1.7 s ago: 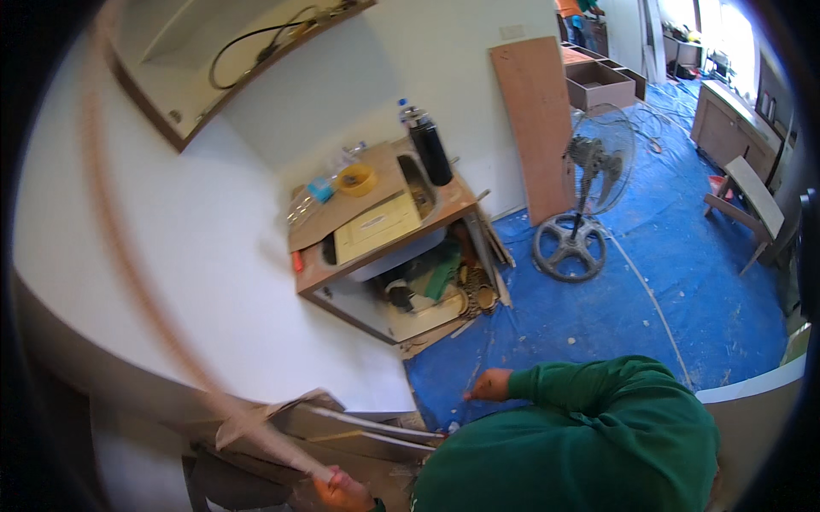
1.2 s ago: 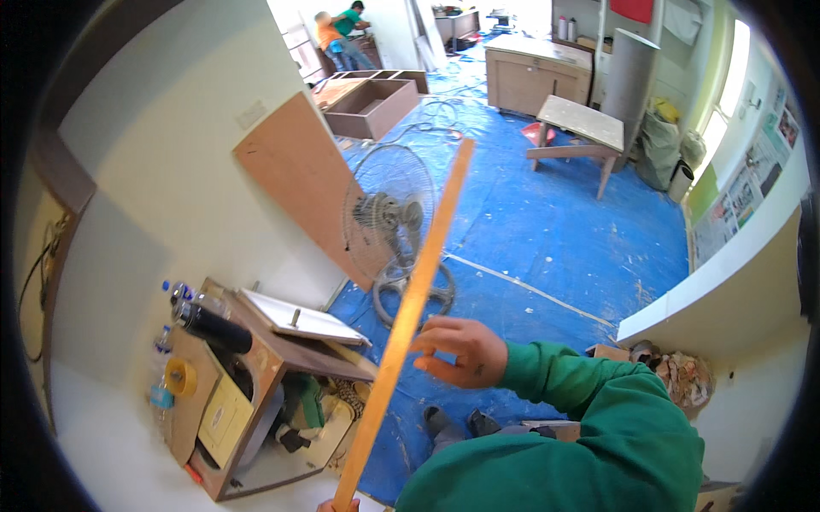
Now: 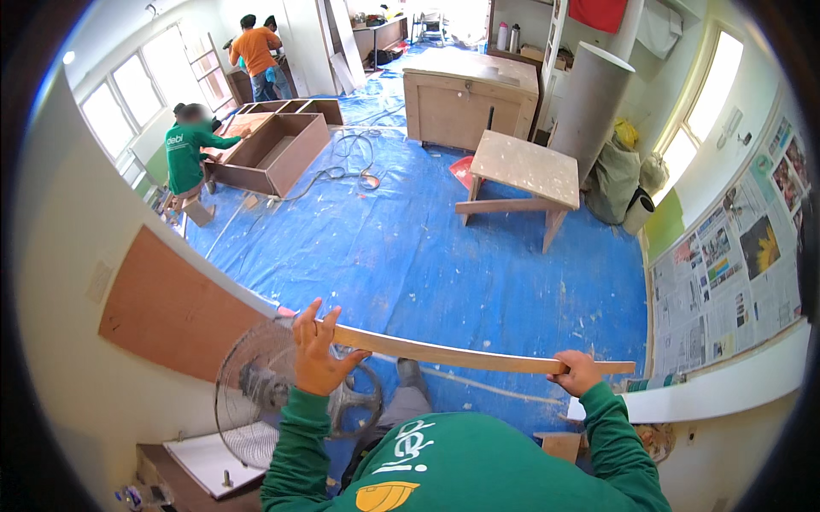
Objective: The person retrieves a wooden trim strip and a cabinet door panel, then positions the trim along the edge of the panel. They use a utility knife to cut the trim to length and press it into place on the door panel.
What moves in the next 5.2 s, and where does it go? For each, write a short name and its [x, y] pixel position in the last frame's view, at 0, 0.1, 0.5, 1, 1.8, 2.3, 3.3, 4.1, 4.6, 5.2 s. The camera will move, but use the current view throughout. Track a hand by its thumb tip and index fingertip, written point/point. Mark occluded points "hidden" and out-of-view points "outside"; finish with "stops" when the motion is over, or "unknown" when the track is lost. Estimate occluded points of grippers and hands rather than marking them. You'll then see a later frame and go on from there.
long wooden trim strip: [474, 360] [473, 323] [471, 224] [447, 149] [431, 83] [434, 59] [456, 82] stops
left hand: [366, 353]/[337, 312] [373, 311]/[337, 267] [370, 164]/[350, 150] [373, 95]/[369, 92] [362, 65]/[365, 70] [388, 54]/[385, 56] [397, 79]/[394, 81] [398, 75]/[400, 73] stops
right hand: [547, 377]/[557, 366] [546, 349]/[555, 339] [539, 247]/[545, 236] [507, 158]/[507, 147] [474, 77]/[471, 69] [472, 70]/[471, 64] [474, 82]/[475, 79] [518, 93]/[518, 90] stops

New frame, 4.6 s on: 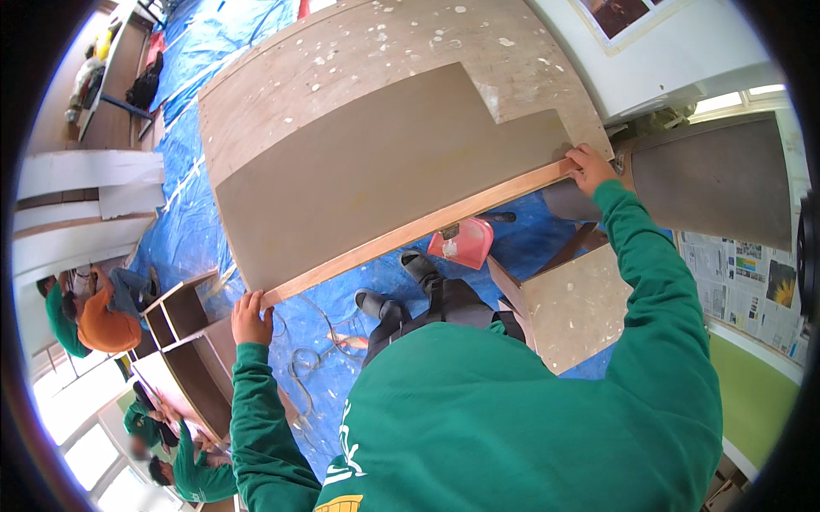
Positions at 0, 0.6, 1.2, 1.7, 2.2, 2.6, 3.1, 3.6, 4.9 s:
long wooden trim strip: [420, 228] [411, 224] [399, 229] [396, 227] [389, 229] [389, 227] [388, 228] [387, 230] [433, 211]

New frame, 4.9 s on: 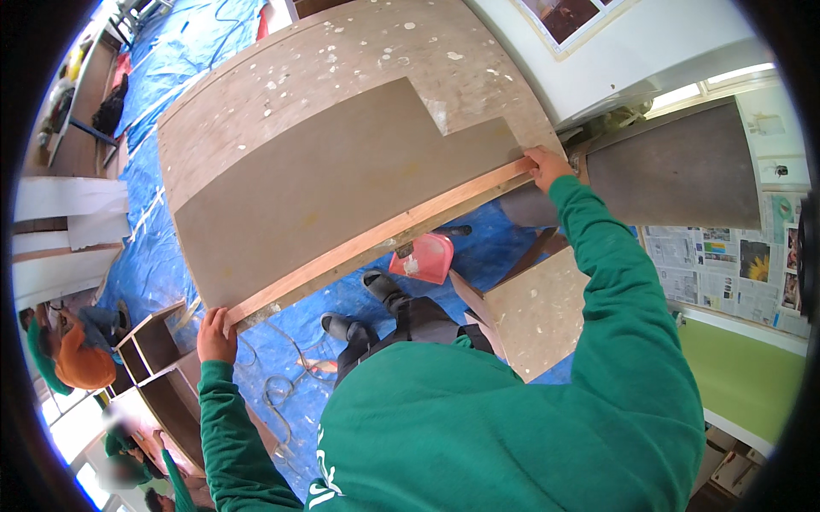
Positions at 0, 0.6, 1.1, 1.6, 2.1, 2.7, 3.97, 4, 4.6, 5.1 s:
long wooden trim strip: [387, 230] [375, 237] [369, 239] [330, 258] [330, 258] [330, 258] [330, 258] [330, 258] [290, 281] [290, 287]
grey-brown notched laminate sheet: [340, 186] [340, 186] [340, 186] [340, 186] [340, 186] [340, 186] [295, 200] [292, 203] [261, 215] [236, 239]
left hand: [230, 328]/[224, 310] [233, 326]/[225, 309] [235, 326]/[226, 309] [248, 338]/[234, 329] [319, 450]/[328, 423] unknown
right hand: [536, 170]/[528, 152] [539, 170]/[529, 153] [539, 168]/[529, 149] [543, 194]/[537, 174] [441, 284]/[435, 276] [390, 300]/[386, 292] [248, 180]/[238, 153] [249, 180]/[239, 153] [225, 181]/[224, 159] [155, 244]/[166, 236]

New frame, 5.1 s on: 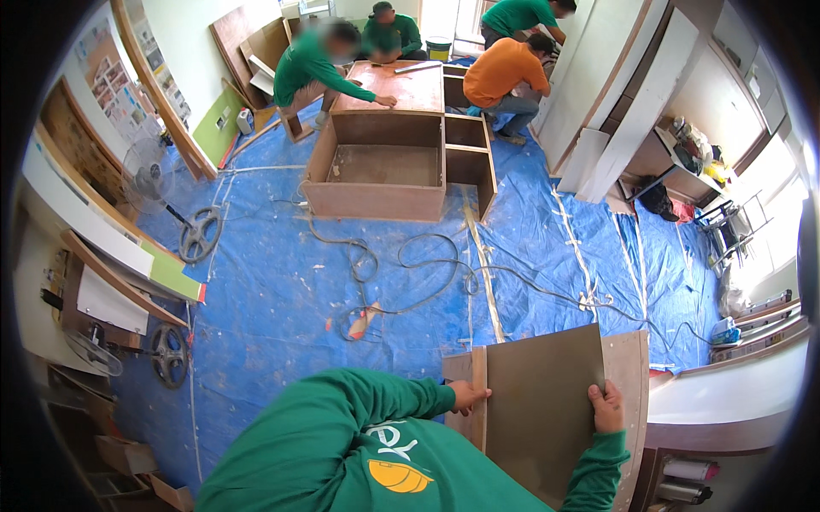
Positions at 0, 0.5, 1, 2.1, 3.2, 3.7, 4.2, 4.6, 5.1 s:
long wooden trim strip: [479, 412] [411, 347] [155, 220] [147, 123] [158, 117] [161, 126] [150, 133] [148, 126] [152, 114]
grey-brown notched laminate sheet: [543, 410] [478, 349] [135, 184] [178, 104] [164, 115] [162, 129] [150, 137] [151, 127] [153, 110]
left hand: [492, 392]/[473, 404] [416, 317]/[425, 319] [176, 191]/[190, 189] [154, 117]/[154, 120] [146, 108]/[146, 114] [142, 116]/[142, 121] [133, 127]/[134, 130] [142, 124]/[142, 128] [166, 114]/[164, 118]
right hand: [594, 385]/[589, 387] [577, 323]/[579, 329] [179, 137]/[218, 112] [219, 129]/[222, 133] [259, 122]/[265, 125] [269, 118]/[269, 120] [252, 111]/[254, 112] [213, 110]/[216, 111] [158, 108]/[150, 112]

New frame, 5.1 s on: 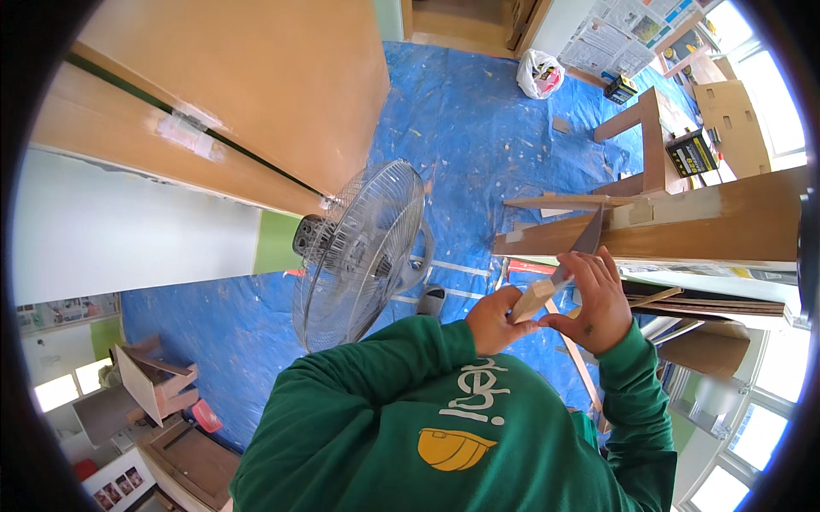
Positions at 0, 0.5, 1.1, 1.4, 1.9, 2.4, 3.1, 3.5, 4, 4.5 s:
long wooden trim strip: [528, 307] [539, 335] [537, 381] [549, 381] [579, 392] [584, 427] [545, 431] [532, 425] [498, 352] [473, 197]
grey-brown notched laminate sheet: [583, 250] [570, 282] [508, 358] [556, 356] [570, 370] [579, 404] [529, 410] [509, 406] [476, 343] [449, 187]
metal pedestal fan: [359, 253] [359, 253] [355, 254] [359, 258] [345, 308] [326, 380] [286, 400] [288, 401] [285, 413] hidden
left hand: [534, 326]/[529, 307] [533, 358]/[536, 333] [299, 229]/[306, 239] [306, 235]/[312, 239] [283, 293]/[290, 301] [266, 362]/[263, 376] [225, 393]/[231, 394] [226, 397]/[228, 396] [215, 269]/[206, 292] [464, 219]/[468, 160]
right hand: [549, 327]/[558, 269] [538, 355]/[542, 339] [558, 399]/[569, 389] [584, 404]/[594, 397] [605, 415]/[617, 406] [604, 444]/[614, 436] [572, 442]/[579, 436] [551, 435]/[559, 428] [514, 364]/[526, 349] [473, 206]/[481, 197]

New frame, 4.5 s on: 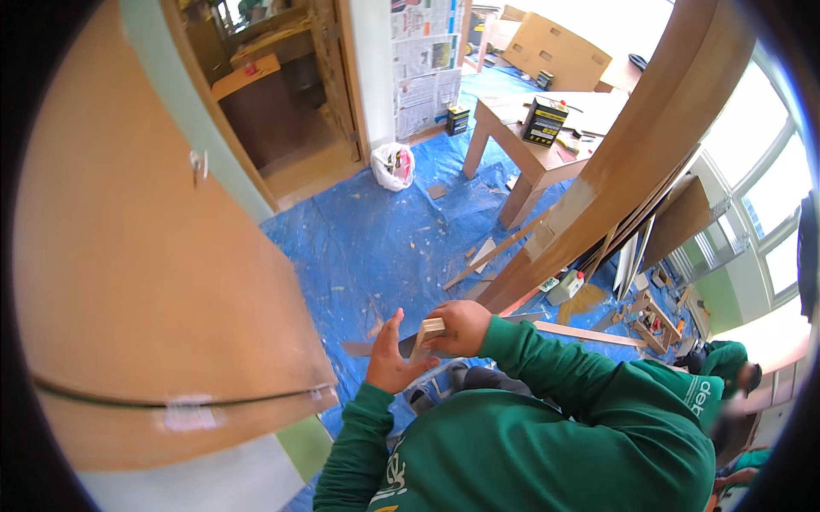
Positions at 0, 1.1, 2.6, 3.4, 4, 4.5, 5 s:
long wooden trim strip: [425, 339] [325, 118] [495, 10] [512, 27] [540, 47] stops
grey-brown notched laminate sheet: [405, 346] [367, 102] [513, 10] [524, 25] [555, 54] stops
thin curved laminate offcut: hidden hidden [567, 103] [567, 103] [567, 103] [566, 90] [563, 64]
left hand: [430, 353]/[401, 314] [337, 112]/[331, 110] [500, 1]/outside [521, 21]/[517, 21] [548, 40]/[546, 39] stops
right hand: [430, 346]/[430, 334] [445, 159]/[450, 168] [468, 182]/[469, 190] [505, 101]/[503, 107] [530, 105]/[540, 111] [536, 102]/[545, 106] [527, 93]/[531, 96]

